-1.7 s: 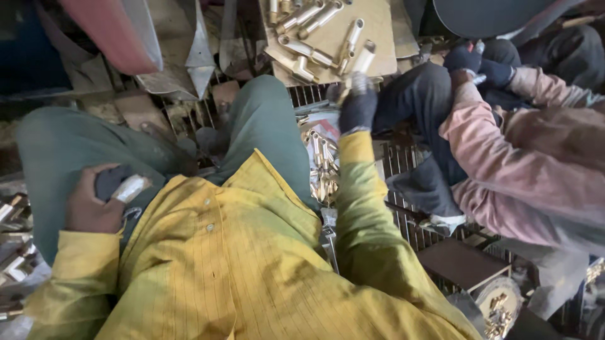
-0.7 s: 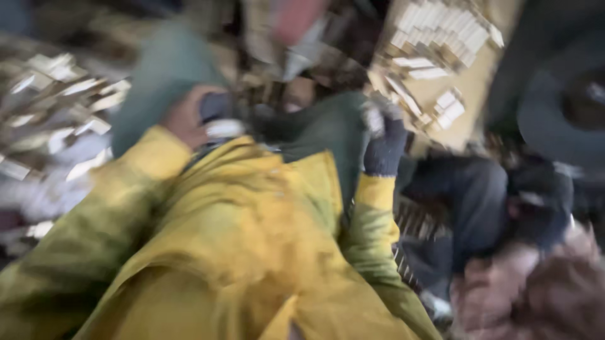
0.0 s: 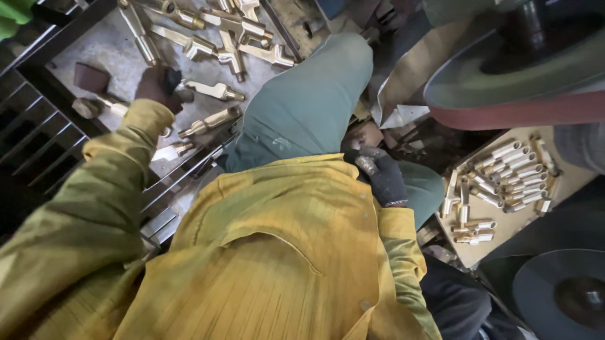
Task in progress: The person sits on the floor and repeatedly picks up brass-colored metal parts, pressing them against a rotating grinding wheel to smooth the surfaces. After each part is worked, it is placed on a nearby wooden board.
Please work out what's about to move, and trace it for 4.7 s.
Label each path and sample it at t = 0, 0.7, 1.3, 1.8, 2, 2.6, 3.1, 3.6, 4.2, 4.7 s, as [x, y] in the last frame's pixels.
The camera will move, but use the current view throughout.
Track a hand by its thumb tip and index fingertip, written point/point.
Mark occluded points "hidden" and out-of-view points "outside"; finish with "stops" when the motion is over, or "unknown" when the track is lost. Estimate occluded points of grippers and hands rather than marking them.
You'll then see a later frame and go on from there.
brass faucet spout: [214, 91] [225, 96] [334, 78] [407, 159] [418, 169] [439, 148] [425, 127] [420, 120] [420, 128] [469, 174]
left hand: [191, 95]/[174, 70] [227, 98]/[222, 91] [324, 109]/[325, 52] [374, 139]/[402, 110] [381, 145]/[399, 121] [400, 124]/[408, 105] [402, 103]/[405, 95] [388, 92]/[396, 85] [394, 101]/[398, 95] [423, 163]/[441, 133]
right hand: [360, 159]/[362, 151] [357, 160]/[361, 152] [362, 138]/[363, 115] [402, 190]/[416, 172] [409, 190]/[442, 174] [450, 176]/[461, 160] [442, 150]/[435, 145] [443, 146]/[440, 139] [440, 140]/[434, 136] [476, 200]/[499, 176]

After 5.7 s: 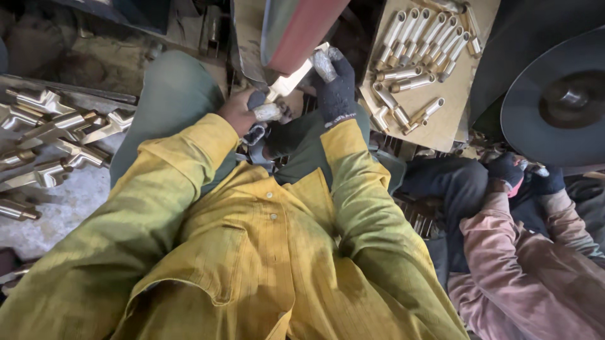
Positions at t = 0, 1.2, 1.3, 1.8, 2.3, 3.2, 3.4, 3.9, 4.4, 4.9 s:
brass faucet spout: [292, 77] [277, 81] [280, 79] [273, 79] [275, 81] [264, 73] [265, 74] [248, 71] [262, 87] [283, 118]
left hand: [275, 109]/[274, 97] [239, 67]/[237, 58] [240, 68]/[238, 63] [235, 62]/[236, 57] [235, 64]/[233, 59] [221, 60]/[221, 48] [221, 59]/[218, 50] [211, 55]/[206, 44] [217, 80]/[212, 67] [257, 167]/[235, 141]
right hand: [320, 59]/[317, 52] [311, 97]/[303, 92] [310, 93]/[301, 93] [301, 92]/[290, 90] [303, 94]/[291, 97] [294, 89]/[283, 94] [294, 89]/[283, 94] [278, 86]/[267, 93] [294, 90]/[282, 87] [313, 113]/[296, 92]

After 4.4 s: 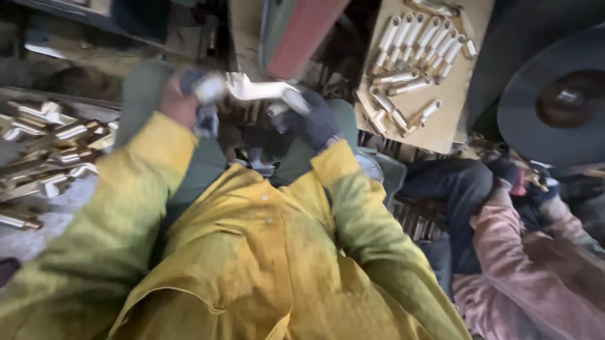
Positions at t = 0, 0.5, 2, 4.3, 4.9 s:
brass faucet spout: [257, 90] [278, 120] [276, 87] [463, 124] [439, 122]
left hand: [213, 83]/[207, 71] [253, 169]/[231, 144] [276, 108]/[258, 93] [200, 129]/[196, 114] [200, 124]/[199, 109]
right hand: [290, 92]/[278, 89] [307, 114]/[290, 94] [291, 83]/[276, 85] [455, 131]/[451, 129] [427, 134]/[428, 128]

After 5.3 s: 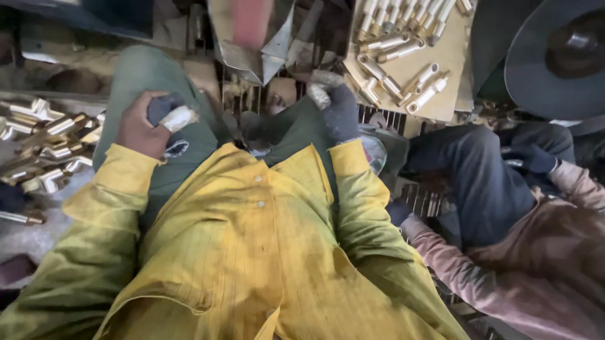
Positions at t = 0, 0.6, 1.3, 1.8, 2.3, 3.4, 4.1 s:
brass faucet spout: hidden hidden hidden hidden hidden [142, 213] [118, 201]
left hand: [170, 120]/[169, 98] [180, 107]/[160, 94] [177, 109]/[156, 95] [174, 109]/[156, 92] [205, 125]/[186, 92] [133, 248]/[125, 239] [115, 224]/[95, 212]
right hand: [314, 89]/[318, 76] [309, 95]/[311, 80] [315, 84]/[319, 70] [313, 78]/[317, 62] [299, 94]/[302, 80] [263, 131]/[264, 122] [263, 130]/[268, 122]

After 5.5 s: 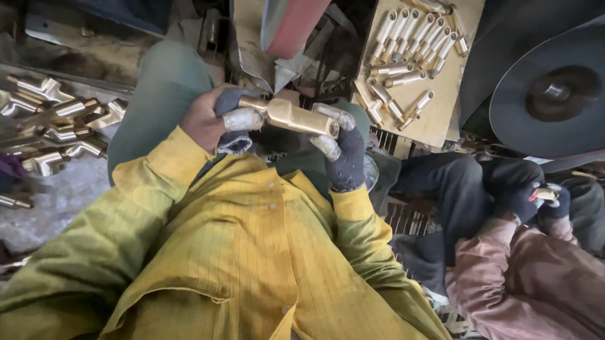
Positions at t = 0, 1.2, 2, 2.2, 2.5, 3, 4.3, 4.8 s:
brass faucet spout: [292, 116] [285, 78] [280, 77] [286, 81] [297, 106] [301, 100] [277, 83] [274, 69]
left hand: [248, 115]/[252, 93] [254, 72]/[247, 65] [243, 72]/[241, 60] [251, 77]/[250, 62] [255, 111]/[254, 81] [257, 107]/[255, 84] [235, 74]/[233, 61] [239, 55]/[234, 49]
right hand: [314, 136]/[320, 108] [310, 87]/[307, 82] [308, 83]/[302, 80] [309, 90]/[303, 83] [320, 128]/[328, 97] [331, 109]/[333, 87] [308, 98]/[303, 89] [306, 82]/[299, 83]

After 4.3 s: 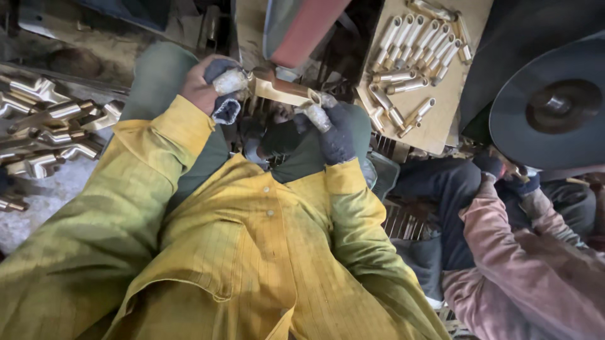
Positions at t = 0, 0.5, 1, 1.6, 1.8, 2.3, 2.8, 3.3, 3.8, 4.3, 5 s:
brass faucet spout: [281, 92] [277, 76] [273, 76] [278, 81] [275, 78] [279, 82] [275, 79] [268, 67] [256, 68] [286, 119] [281, 101]
left hand: [238, 81]/[236, 67] [242, 61]/[238, 54] [231, 61]/[236, 51] [242, 66]/[236, 56] [241, 62]/[236, 53] [239, 65]/[235, 56] [234, 59]/[231, 49] [226, 52]/[221, 42] [222, 50]/[219, 40] [258, 168]/[239, 141] [263, 153]/[247, 127]
right hand: [312, 108]/[307, 99] [310, 90]/[303, 90] [305, 89]/[295, 90] [310, 101]/[303, 93] [308, 93]/[296, 95] [307, 97]/[298, 97] [305, 94]/[296, 93] [299, 87]/[289, 92] [292, 83]/[281, 86] [318, 111]/[312, 89] [304, 92]/[294, 81]

